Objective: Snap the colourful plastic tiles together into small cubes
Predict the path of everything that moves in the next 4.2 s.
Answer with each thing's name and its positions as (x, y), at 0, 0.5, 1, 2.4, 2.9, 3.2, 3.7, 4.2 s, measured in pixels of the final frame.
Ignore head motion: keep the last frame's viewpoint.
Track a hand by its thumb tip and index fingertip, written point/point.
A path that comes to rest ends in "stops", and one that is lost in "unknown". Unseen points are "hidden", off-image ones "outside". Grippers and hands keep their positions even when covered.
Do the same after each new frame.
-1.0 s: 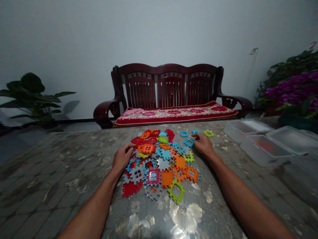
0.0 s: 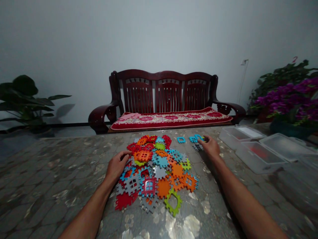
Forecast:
blue frame tile: (181, 140) (181, 140) (181, 140) (184, 144) (195, 137) stops
right hand: (198, 139)/(201, 136) (193, 139)/(198, 135) (182, 142)/(181, 139) (186, 145)/(186, 140) (196, 139)/(199, 134) (194, 139)/(198, 135) (177, 152)/(178, 150) unknown

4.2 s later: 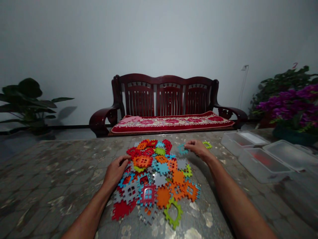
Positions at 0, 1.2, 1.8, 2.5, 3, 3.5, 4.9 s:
grey solid tile: (182, 164) (182, 164) (186, 154) (199, 151) (202, 150) (200, 152) (204, 152)

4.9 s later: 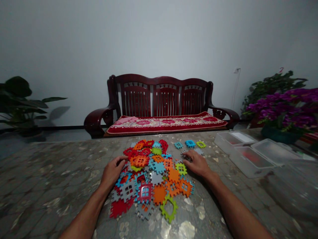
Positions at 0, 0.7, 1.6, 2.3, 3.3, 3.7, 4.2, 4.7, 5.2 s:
grey window tile: (179, 159) (180, 160) (177, 157) (178, 154) (186, 154) stops
orange frame tile: hidden hidden hidden hidden (180, 163) (180, 163) (179, 163) (178, 160) (205, 149)
right hand: (184, 160)/(181, 156) (185, 156)/(184, 157) (178, 161)/(180, 157) (181, 158)/(181, 150) (197, 153)/(200, 148) (193, 153)/(192, 149) (183, 161)/(181, 161) (184, 157)/(180, 153) (209, 148)/(209, 145)

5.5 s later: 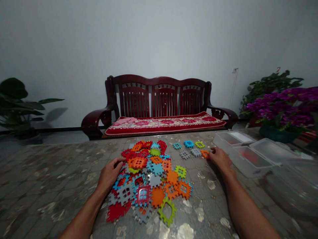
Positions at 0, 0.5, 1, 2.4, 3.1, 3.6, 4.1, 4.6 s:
green window tile: (180, 171) (180, 171) (180, 171) (180, 171) (182, 170) (193, 166) stops
right hand: (209, 153)/(210, 150) (207, 154)/(207, 152) (205, 152)/(205, 150) (183, 165)/(181, 163) (184, 171)/(183, 166) (200, 167)/(196, 161) (200, 173)/(192, 162) (199, 172)/(194, 162)

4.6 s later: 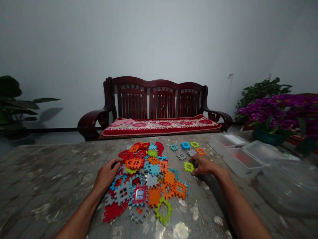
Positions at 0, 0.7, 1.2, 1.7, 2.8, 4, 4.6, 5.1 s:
green window tile: (189, 167) (188, 166) (188, 165) (192, 157) (193, 144) stops
right hand: (195, 173)/(190, 163) (194, 172)/(191, 166) (195, 171)/(192, 167) (197, 163)/(194, 160) (196, 147)/(196, 147) (189, 154)/(191, 149) (186, 156)/(187, 152) (175, 168)/(175, 164)

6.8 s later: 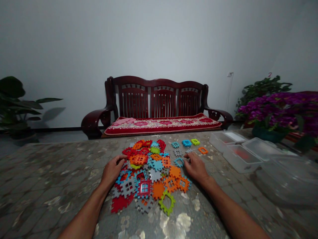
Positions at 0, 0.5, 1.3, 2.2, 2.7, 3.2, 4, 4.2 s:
light blue window tile: (179, 162) (180, 162) (176, 142) stops
orange window tile: (182, 184) (182, 184) (182, 184) (184, 177) (184, 159) (183, 163) stops
right hand: (186, 160)/(184, 159) (183, 166)/(182, 158) (176, 144)/(179, 140) (186, 188)/(182, 173) (188, 165)/(185, 163) (197, 168)/(193, 159) (195, 166)/(196, 157) (193, 165)/(197, 157)

